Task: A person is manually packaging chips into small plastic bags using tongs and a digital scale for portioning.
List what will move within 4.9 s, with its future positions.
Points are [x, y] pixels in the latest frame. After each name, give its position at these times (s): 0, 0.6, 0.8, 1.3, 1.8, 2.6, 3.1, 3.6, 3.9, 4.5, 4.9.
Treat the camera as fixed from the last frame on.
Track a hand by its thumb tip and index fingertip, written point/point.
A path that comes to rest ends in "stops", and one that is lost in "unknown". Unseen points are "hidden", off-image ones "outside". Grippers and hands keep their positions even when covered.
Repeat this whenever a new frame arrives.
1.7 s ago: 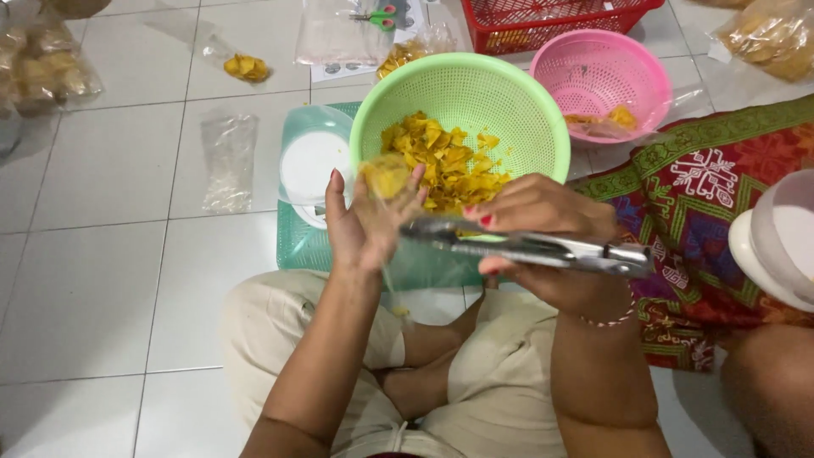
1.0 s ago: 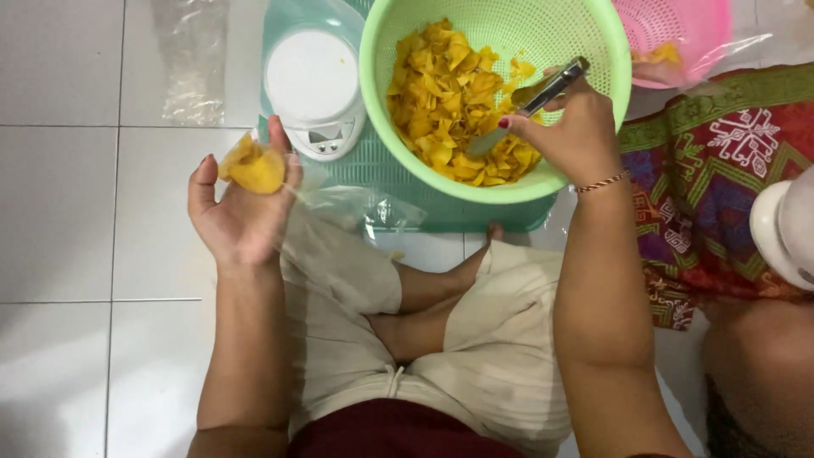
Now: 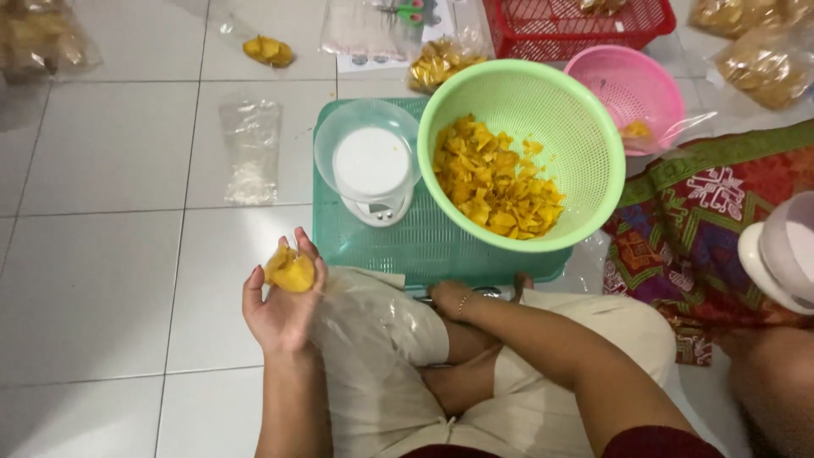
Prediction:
metal tongs: [468, 294] [507, 312] [546, 234] [446, 298] [442, 292] [527, 290] [604, 159] [524, 172] [539, 160] [595, 123] [583, 251]
narrow clear plastic bag with chips: [328, 295] [311, 278] [334, 265] [352, 271] [371, 284] [341, 209] [425, 158] [384, 183] [398, 178] [392, 178] [382, 173]
left hand: [257, 271]/[278, 243] [230, 264]/[261, 244] [255, 256]/[286, 230] [277, 258]/[308, 234] [293, 260]/[323, 236] [263, 180]/[307, 157] [353, 124]/[384, 120] [310, 141]/[337, 131] [312, 133]/[337, 131] [311, 133]/[343, 131] [306, 131]/[332, 130]
right hand: [436, 305]/[437, 298] [484, 314]/[476, 306] [531, 232]/[527, 218] [470, 306]/[464, 303] [451, 304]/[457, 300] [510, 320]/[501, 305] [600, 124]/[605, 129] [510, 169]/[508, 157] [515, 162]/[542, 132] [560, 129]/[618, 99] [598, 290]/[547, 229]

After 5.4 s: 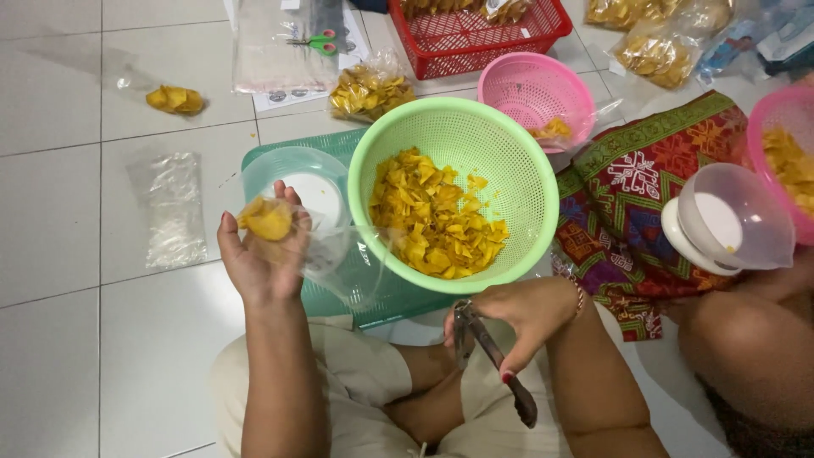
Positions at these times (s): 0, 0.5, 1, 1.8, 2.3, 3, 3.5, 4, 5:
metal tongs: [487, 350] [536, 213] [453, 210] [496, 197] [480, 290] [489, 341] [468, 318] [541, 200] [498, 196]
narrow clear plastic bag with chips: [312, 242] [323, 248] [336, 252] [330, 249] [349, 262] [352, 264] [355, 269] [350, 256] [345, 248]
left hand: [228, 216]/[263, 192] [230, 222]/[262, 205] [248, 219]/[276, 207] [232, 219]/[279, 202] [252, 220]/[297, 203] [277, 213]/[307, 205] [279, 213]/[306, 208] [266, 214]/[298, 211] [262, 212]/[292, 208]
right hand: [507, 374]/[452, 340] [573, 234]/[547, 175] [441, 229]/[465, 180] [478, 207]/[500, 187] [445, 312]/[473, 283] [458, 352]/[478, 336] [441, 331]/[452, 310] [540, 211]/[556, 189] [479, 203]/[495, 189]

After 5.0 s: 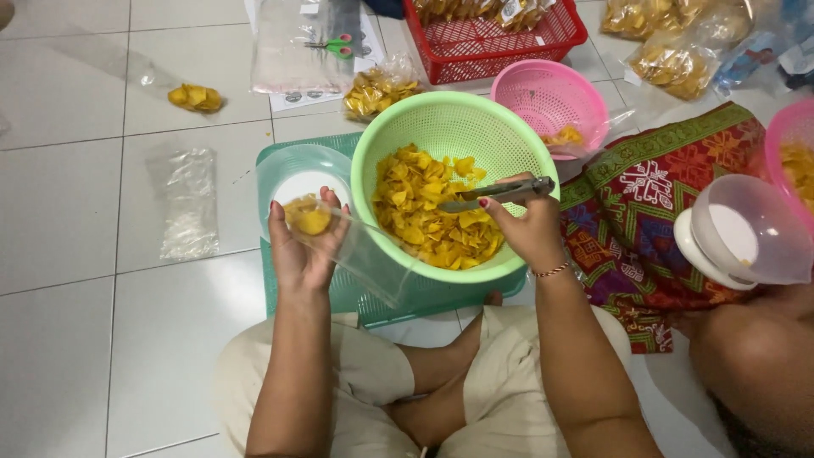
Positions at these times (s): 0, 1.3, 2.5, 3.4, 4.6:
metal tongs: [499, 195] [477, 202] [576, 247] [550, 205] [475, 197]
right hand: [480, 200]/[496, 187] [468, 206]/[485, 205] [557, 266]/[579, 231] [532, 220]/[556, 191] [463, 206]/[477, 193]

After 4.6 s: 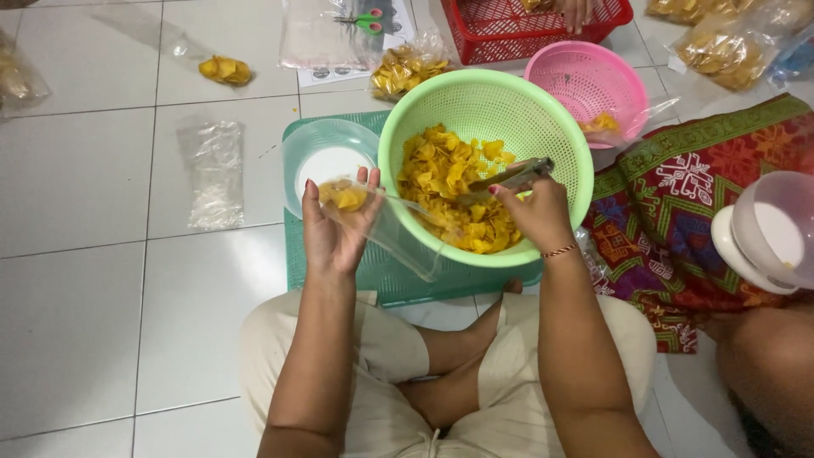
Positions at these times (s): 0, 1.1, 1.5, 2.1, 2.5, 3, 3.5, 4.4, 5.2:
metal tongs: [506, 181] [605, 168] [610, 166] [559, 181] [557, 183] [552, 189] [586, 159] [604, 157] [571, 161]
narrow clear plastic bag with chips: [382, 221] [378, 203] [376, 200] [372, 194] stops
yellow chip: hidden [494, 147] [499, 143] [453, 165] [447, 170] [437, 175] [487, 141] [504, 144] hidden
left hand: [305, 180]/[340, 174] [302, 187]/[313, 174] [301, 189]/[313, 177] [284, 194]/[309, 184] [277, 196]/[308, 185] [275, 195]/[307, 186] [275, 195]/[299, 183] [283, 193]/[303, 185] [286, 193]/[302, 184]
right hand: [494, 189]/[509, 176] [595, 179]/[619, 155] [606, 176]/[620, 154] [572, 184]/[574, 168] [568, 189]/[570, 174] [543, 196]/[552, 175] [593, 159]/[594, 154] [599, 149]/[607, 147] [563, 162]/[575, 156]

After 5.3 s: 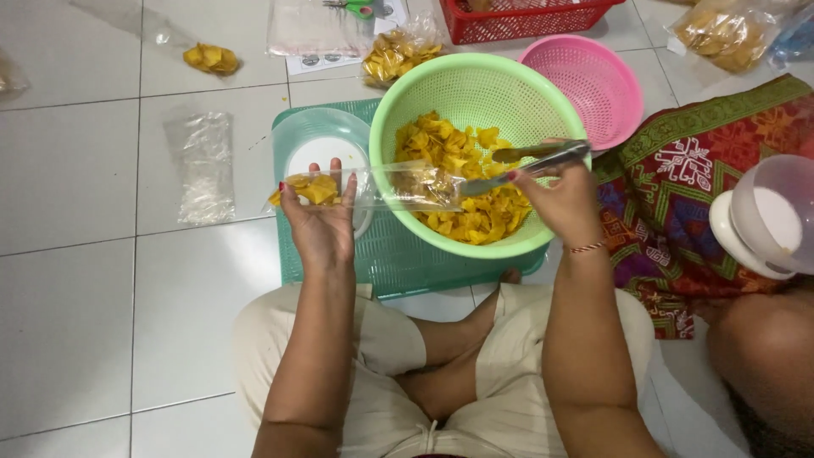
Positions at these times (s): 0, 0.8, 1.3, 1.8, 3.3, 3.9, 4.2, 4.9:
metal tongs: [528, 164] [579, 153] [572, 163] [531, 202] [512, 161] [618, 152] [591, 150] [508, 173]
narrow clear plastic bag with chips: [366, 188] [365, 188] [366, 188] [364, 194] [388, 202] [375, 192] stops
left hand: [278, 187]/[296, 179] [275, 187]/[295, 177] [280, 187]/[297, 176] [295, 185]/[307, 175] [308, 179]/[339, 166] [298, 187]/[308, 169] [293, 186]/[304, 168] [291, 187]/[309, 173]
right hand: [506, 171]/[536, 148] [578, 151]/[585, 146] [575, 161]/[579, 151] [500, 219]/[523, 186] [497, 171]/[509, 156] [617, 163]/[624, 143] [575, 155]/[590, 143] [495, 186]/[501, 164]

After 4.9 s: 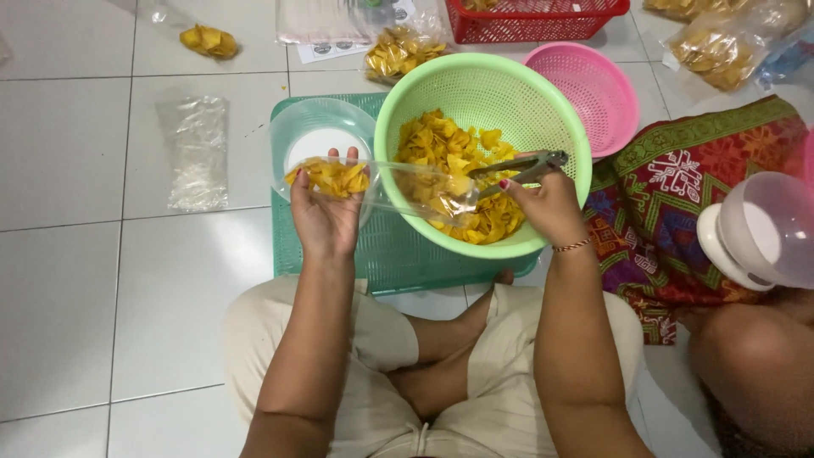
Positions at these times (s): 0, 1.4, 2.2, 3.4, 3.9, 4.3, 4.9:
metal tongs: [519, 172] [534, 164] [539, 163] [589, 166] [553, 180] [618, 158] [500, 177]
yellow chip: hidden hidden hidden [461, 183] [419, 190] [372, 190] hidden
left hand: [299, 173]/[316, 159] [295, 170]/[312, 156] [299, 171]/[313, 156] [306, 175]/[317, 156] [310, 174]/[325, 159] [313, 173]/[330, 159] [318, 173]/[338, 156]
right hand: [505, 184]/[512, 162] [528, 168]/[538, 157] [539, 162]/[540, 157] [596, 172]/[592, 156] [555, 189]/[556, 163] [637, 178]/[641, 135] [488, 188]/[515, 163]

